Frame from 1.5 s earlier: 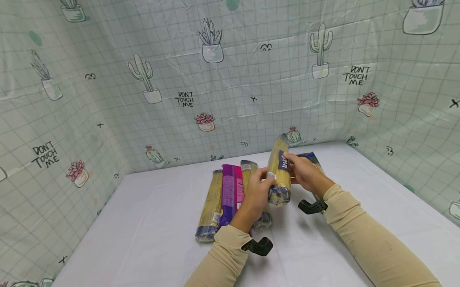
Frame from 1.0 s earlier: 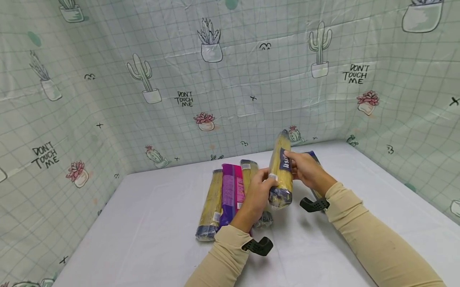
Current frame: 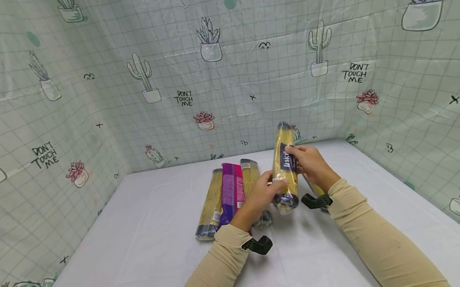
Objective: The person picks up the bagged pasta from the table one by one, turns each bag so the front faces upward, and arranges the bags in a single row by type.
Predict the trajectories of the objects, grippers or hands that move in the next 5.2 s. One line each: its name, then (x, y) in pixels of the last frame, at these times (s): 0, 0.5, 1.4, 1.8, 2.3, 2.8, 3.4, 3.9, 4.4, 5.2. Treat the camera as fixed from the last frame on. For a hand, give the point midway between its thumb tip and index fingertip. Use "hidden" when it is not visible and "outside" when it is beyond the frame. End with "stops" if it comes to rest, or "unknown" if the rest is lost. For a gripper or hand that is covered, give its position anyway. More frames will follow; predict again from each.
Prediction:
yellow La Sicilia spaghetti bag with blue label: (285, 166) (284, 167) (286, 169) (288, 169) (290, 171) (293, 172) (292, 173) (293, 174) (294, 172) (299, 178)
left hand: (285, 174) (289, 182) (292, 182) (294, 182) (295, 184) (295, 184) (299, 187) (303, 190) (301, 183) (305, 191)
right hand: (288, 148) (288, 147) (290, 144) (292, 143) (293, 143) (294, 144) (295, 152) (298, 158) (298, 158) (299, 164)

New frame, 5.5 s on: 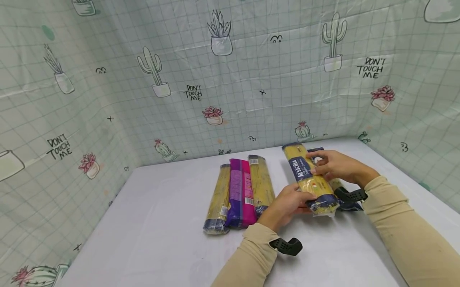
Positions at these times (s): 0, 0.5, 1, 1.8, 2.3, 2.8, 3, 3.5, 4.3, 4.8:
left hand: (316, 190) (317, 188) (319, 190) (316, 188) (319, 193) (317, 194) (316, 195) (315, 195) (294, 194) (267, 198)
right hand: (308, 163) (310, 162) (312, 166) (311, 167) (314, 170) (314, 171) (313, 170) (312, 160) (297, 167) (295, 169)

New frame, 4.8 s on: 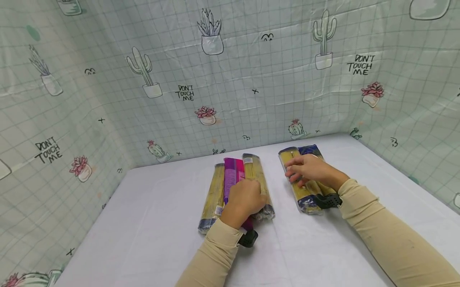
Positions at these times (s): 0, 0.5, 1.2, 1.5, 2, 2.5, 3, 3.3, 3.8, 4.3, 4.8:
yellow La Sicilia spaghetti bag with blue label: (257, 185) (257, 185) (257, 185) (257, 185) (257, 185) (258, 184) (258, 184) (259, 183) (260, 183) (264, 182) (267, 181)
left hand: (261, 197) (252, 197) (257, 199) (258, 201) (258, 201) (258, 198) (256, 196) (260, 197) (265, 197) (274, 196) (279, 199)
right hand: (288, 166) (286, 168) (266, 172) (262, 172) (262, 173) (263, 173) (263, 173) (262, 173) (263, 170) (265, 171) (265, 175)

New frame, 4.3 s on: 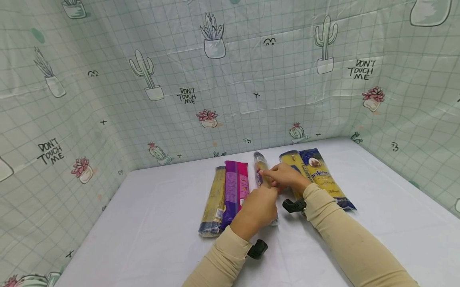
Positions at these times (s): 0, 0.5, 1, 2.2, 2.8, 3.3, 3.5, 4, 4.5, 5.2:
yellow La Sicilia spaghetti bag with blue label: (265, 185) (269, 184) (270, 184) (275, 179) (275, 175) (274, 174) (273, 174) (272, 172) (270, 172) (278, 174)
left hand: (275, 199) (280, 203) (281, 199) (267, 187) (275, 187) (273, 186) (271, 187) (270, 188) (268, 187) (278, 188)
right hand: (266, 174) (266, 178) (269, 178) (276, 166) (277, 162) (275, 162) (274, 162) (272, 161) (270, 165) (278, 164)

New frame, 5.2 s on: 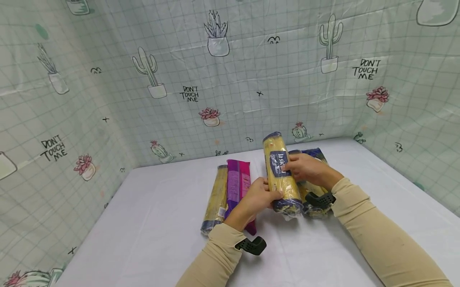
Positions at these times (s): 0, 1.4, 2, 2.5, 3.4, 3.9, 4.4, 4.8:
yellow La Sicilia spaghetti bag with blue label: (281, 173) (286, 173) (285, 174) (287, 178) (286, 179) (286, 181) stops
left hand: (280, 188) (293, 188) (291, 188) (292, 191) (290, 190) (289, 191) (289, 197) (289, 203)
right hand: (281, 164) (285, 156) (288, 158) (288, 165) (289, 166) (289, 165) (286, 167) (285, 167)

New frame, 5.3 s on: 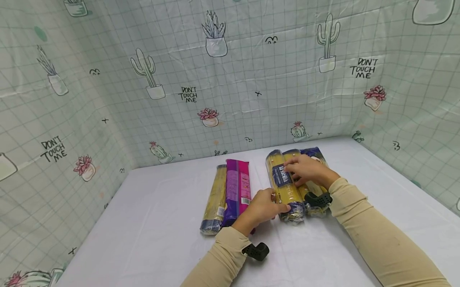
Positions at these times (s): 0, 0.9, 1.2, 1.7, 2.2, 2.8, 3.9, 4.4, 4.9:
left hand: (286, 202) (281, 193) (282, 196) (278, 196) (268, 196) (245, 193) (236, 201) (238, 196) (241, 194)
right hand: (284, 167) (287, 161) (287, 162) (283, 163) (263, 165) (252, 169) (245, 179) stops

